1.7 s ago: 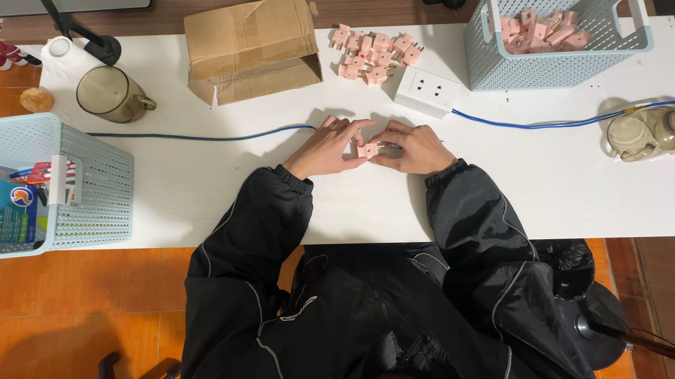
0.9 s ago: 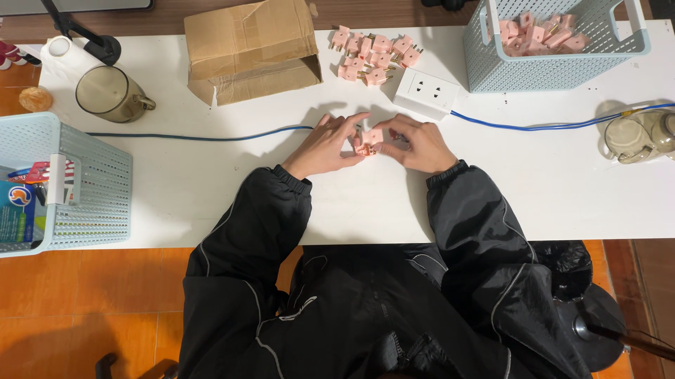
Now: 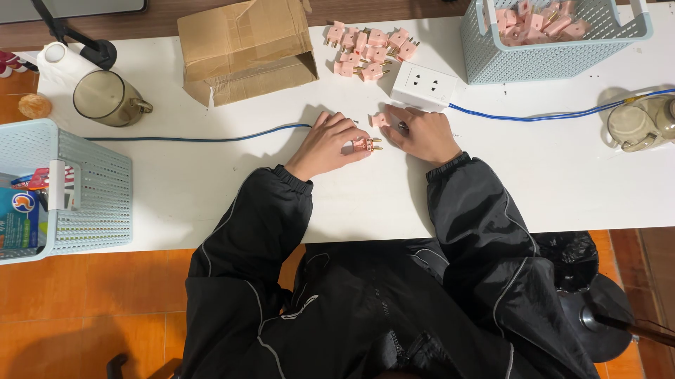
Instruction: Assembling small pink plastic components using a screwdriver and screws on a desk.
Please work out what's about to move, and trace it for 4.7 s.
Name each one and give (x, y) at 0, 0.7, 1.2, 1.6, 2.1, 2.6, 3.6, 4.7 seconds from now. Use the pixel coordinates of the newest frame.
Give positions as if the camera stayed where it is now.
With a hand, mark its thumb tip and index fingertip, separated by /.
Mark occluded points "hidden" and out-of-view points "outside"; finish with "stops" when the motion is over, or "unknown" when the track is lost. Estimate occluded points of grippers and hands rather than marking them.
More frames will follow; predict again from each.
clear-handled screwdriver: (402, 126) (406, 110) (392, 121) (389, 123) (380, 130) (376, 133) (374, 133) (399, 100)
left hand: (367, 155)/(366, 140) (370, 153)/(365, 142) (373, 149)/(364, 145) (373, 150)/(363, 145) (372, 152)/(361, 144) (370, 150)/(355, 146) (372, 150)/(353, 146) (361, 131)/(355, 117)
right hand: (387, 127)/(386, 107) (393, 114)/(394, 100) (391, 122)/(385, 101) (385, 126)/(379, 108) (381, 130)/(372, 110) (374, 133)/(365, 117) (371, 138)/(366, 118) (402, 101)/(410, 91)

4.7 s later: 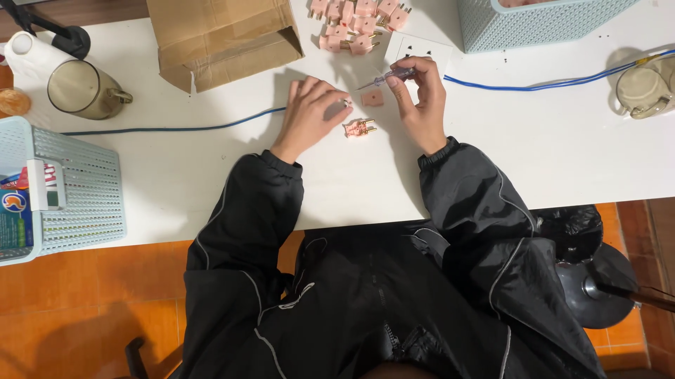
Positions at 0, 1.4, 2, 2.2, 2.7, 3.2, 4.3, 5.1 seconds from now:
dark blue cable with stripped ends: (185, 128) (177, 132) (195, 141) (201, 144) (205, 144) (209, 143) (212, 140) (214, 141)
left hand: (352, 112)/(345, 96) (294, 106)/(287, 110) (322, 98)/(316, 103) (337, 106)/(331, 110) (342, 114)/(336, 116) (343, 116)/(337, 117) (341, 114)/(333, 120) (343, 113)/(333, 121)
right hand: (392, 77)/(400, 66) (376, 101)/(377, 91) (356, 100)/(357, 81) (354, 106)/(354, 87) (354, 110)/(355, 103) stops

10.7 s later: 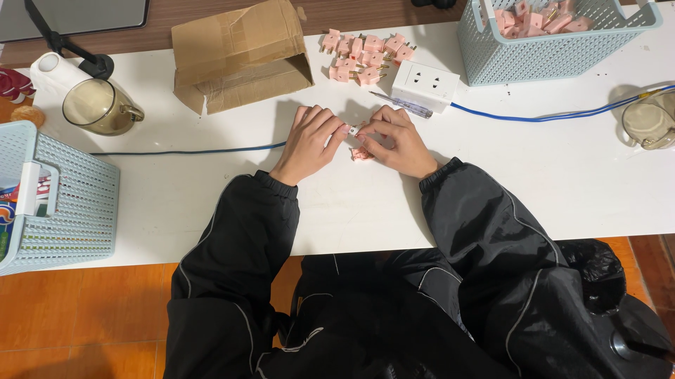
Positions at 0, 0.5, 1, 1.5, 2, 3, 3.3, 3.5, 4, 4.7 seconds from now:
left hand: (348, 127)/(338, 136) (347, 128)/(338, 136) (347, 127)/(339, 135) (348, 127)/(338, 135) (348, 127)/(338, 136) (347, 127)/(338, 136) (347, 127)/(338, 137) (348, 127)/(338, 137) (347, 127)/(338, 136) (333, 117)/(326, 126)
right hand: (360, 139)/(358, 137) (360, 139)/(359, 137) (360, 138)/(359, 136) (359, 139)/(359, 136) (359, 139)/(359, 136) (360, 139)/(360, 136) (361, 138)/(359, 136) (360, 139)/(359, 136) (359, 138)/(358, 135) (381, 116)/(381, 110)

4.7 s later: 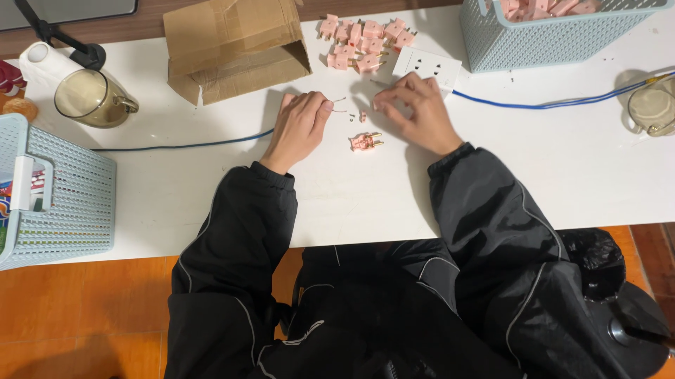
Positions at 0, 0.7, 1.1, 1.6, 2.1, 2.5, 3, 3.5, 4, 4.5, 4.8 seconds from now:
brass plug pin: (373, 135) (373, 135) (374, 134) (372, 135) (371, 135) (370, 134) (370, 133) (364, 130) stops
left hand: (331, 106)/(324, 116) (352, 152)/(339, 122) (348, 144)/(330, 124) (355, 150)/(352, 134) (353, 145)/(350, 138) (353, 144)/(350, 138) (353, 134)/(351, 127) (356, 130)/(352, 134) (356, 130)/(355, 131) (355, 130)/(359, 125) (353, 131)/(358, 127)
right hand: (380, 105)/(381, 98) (377, 137)/(373, 120) (376, 158)/(371, 131) (373, 136)/(377, 125) (374, 140)/(379, 132) (372, 140)/(378, 132) (369, 139)/(374, 132) (363, 135)/(366, 131) (364, 130)/(363, 127) (364, 129)/(361, 124) (362, 129)/(360, 121)

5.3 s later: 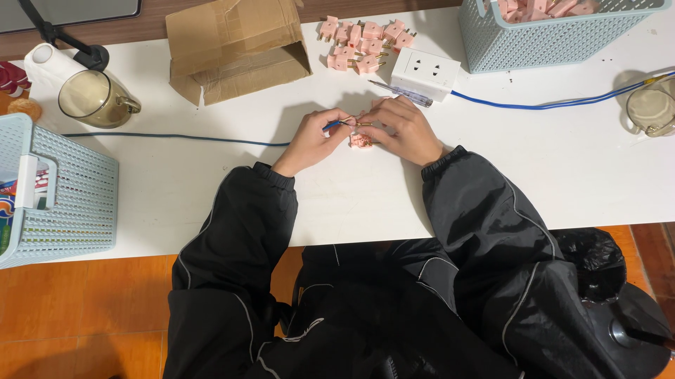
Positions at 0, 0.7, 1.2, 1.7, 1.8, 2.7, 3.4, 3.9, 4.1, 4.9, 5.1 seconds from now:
brass plug pin: (362, 123) (364, 122) (373, 109) (367, 115) (367, 115) (367, 121) (366, 126) stops
left hand: (350, 128)/(354, 127) (350, 128)/(354, 127) (339, 111)/(333, 124) (344, 114)/(342, 131) (344, 115)/(341, 132) (349, 125)/(351, 118) (358, 151)/(357, 112) (354, 147)/(361, 119) stops
right hand: (357, 129)/(358, 120) (356, 125)/(359, 119) (369, 113)/(371, 107) (367, 118)/(364, 112) (368, 119)/(363, 112) (362, 126)/(364, 119) (363, 130)/(363, 124) (363, 132)/(365, 126) (365, 134)/(364, 127) (366, 130)/(367, 126) (367, 127)/(367, 124)

